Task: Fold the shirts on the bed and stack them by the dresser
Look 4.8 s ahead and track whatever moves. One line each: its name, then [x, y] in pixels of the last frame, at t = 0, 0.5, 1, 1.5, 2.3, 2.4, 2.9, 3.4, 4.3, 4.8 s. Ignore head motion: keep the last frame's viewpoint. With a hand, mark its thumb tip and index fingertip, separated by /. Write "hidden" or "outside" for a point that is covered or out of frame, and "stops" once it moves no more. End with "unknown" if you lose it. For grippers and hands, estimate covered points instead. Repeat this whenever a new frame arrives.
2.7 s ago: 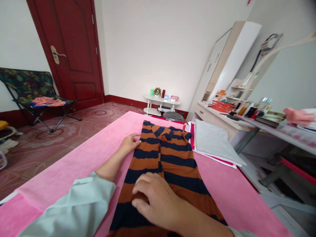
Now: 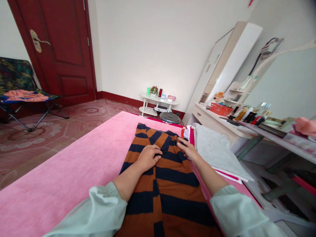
brown and navy striped shirt: [162, 178] [159, 180] [159, 179] [162, 180] [158, 216] [159, 218] [155, 221] [146, 191] [152, 172] [152, 174]
left hand: [160, 157]/[164, 155] [160, 157]/[164, 155] [160, 157]/[163, 155] [160, 155]/[163, 152] [155, 146]/[152, 139] [154, 148]/[153, 145] [150, 142]/[149, 138] [143, 136]/[144, 131] [143, 144]/[151, 139] [143, 144]/[144, 136]
right hand: [177, 144]/[177, 140] [169, 149]/[168, 148] [169, 146]/[168, 145] [195, 144]/[198, 140] [211, 235]/[211, 230] outside outside outside [157, 137]/[156, 135] [172, 137]/[170, 135]

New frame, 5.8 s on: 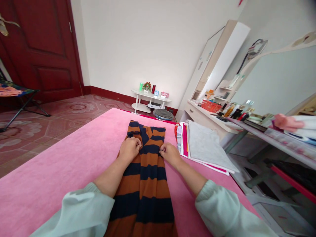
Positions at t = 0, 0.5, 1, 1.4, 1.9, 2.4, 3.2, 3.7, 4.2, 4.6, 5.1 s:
brown and navy striped shirt: [145, 174] [145, 180] [140, 207] outside outside outside outside outside outside outside outside
left hand: [139, 145]/[139, 146] [139, 143]/[138, 145] [146, 159]/[142, 144] [139, 195]/[148, 197] [131, 206]/[132, 214] outside unknown
right hand: [163, 152]/[161, 152] [170, 155]/[168, 155] [185, 199]/[172, 199] [192, 233]/[173, 233] outside outside outside unknown

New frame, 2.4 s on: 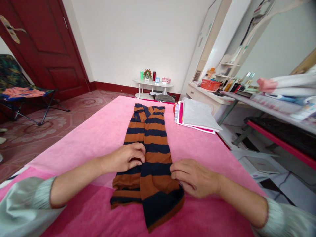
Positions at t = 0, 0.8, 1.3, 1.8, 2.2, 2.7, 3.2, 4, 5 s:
brown and navy striped shirt: [149, 158] [146, 154] [147, 163] [144, 162] [148, 154] [145, 159] [143, 157] [150, 127] [149, 133]
left hand: [142, 163]/[145, 165] [115, 203]/[109, 206] [102, 216]/[87, 233] [106, 223]/[119, 212] [132, 207]/[130, 211] [114, 168]/[124, 160] [115, 204]/[120, 209] [139, 121]/[136, 115] [151, 125]/[150, 118]
right hand: [181, 182]/[171, 183] [176, 177]/[177, 166] [195, 172]/[196, 167] [166, 212]/[161, 211] [149, 175]/[141, 169] [173, 169]/[159, 166] [176, 200]/[171, 208] [161, 124]/[159, 120] [160, 127]/[157, 127]

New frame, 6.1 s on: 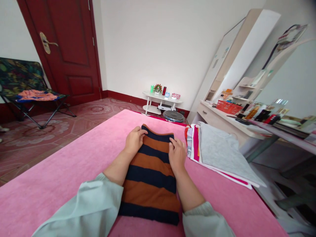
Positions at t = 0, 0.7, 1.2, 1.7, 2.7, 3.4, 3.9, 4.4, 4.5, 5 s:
brown and navy striped shirt: [152, 172] [152, 172] [155, 174] [155, 177] [150, 172] [148, 169] [147, 175] [146, 181] [147, 181] [146, 184]
left hand: [143, 136]/[147, 134] [165, 152]/[161, 141] [165, 150]/[161, 140] [165, 152]/[162, 142] [138, 135]/[140, 130] [153, 160]/[155, 150] [140, 169]/[143, 162] [115, 223]/[125, 214] [115, 218]/[122, 218] [113, 217]/[112, 223]
right hand: [170, 144]/[169, 140] [178, 147]/[179, 141] [172, 141]/[172, 143] [176, 136]/[175, 141] [159, 157]/[160, 148] [156, 160]/[157, 149] [177, 191]/[174, 182] [171, 234]/[172, 228] [174, 233]/[177, 234] outside

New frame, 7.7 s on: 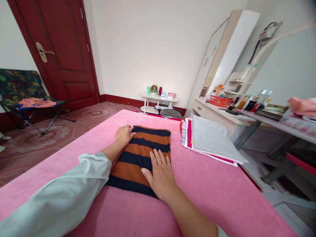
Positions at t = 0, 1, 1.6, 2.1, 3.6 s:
brown and navy striped shirt: [143, 159] [149, 160] [149, 155] [127, 120] [147, 159]
left hand: [135, 133]/[131, 127] [136, 171]/[139, 164] [135, 175]/[142, 173] [132, 150]/[148, 145] [128, 159]/[126, 151]
right hand: [144, 168]/[151, 152] [150, 160]/[151, 156] [135, 138]/[138, 135] [152, 112]/[150, 112] [161, 157]/[168, 157]

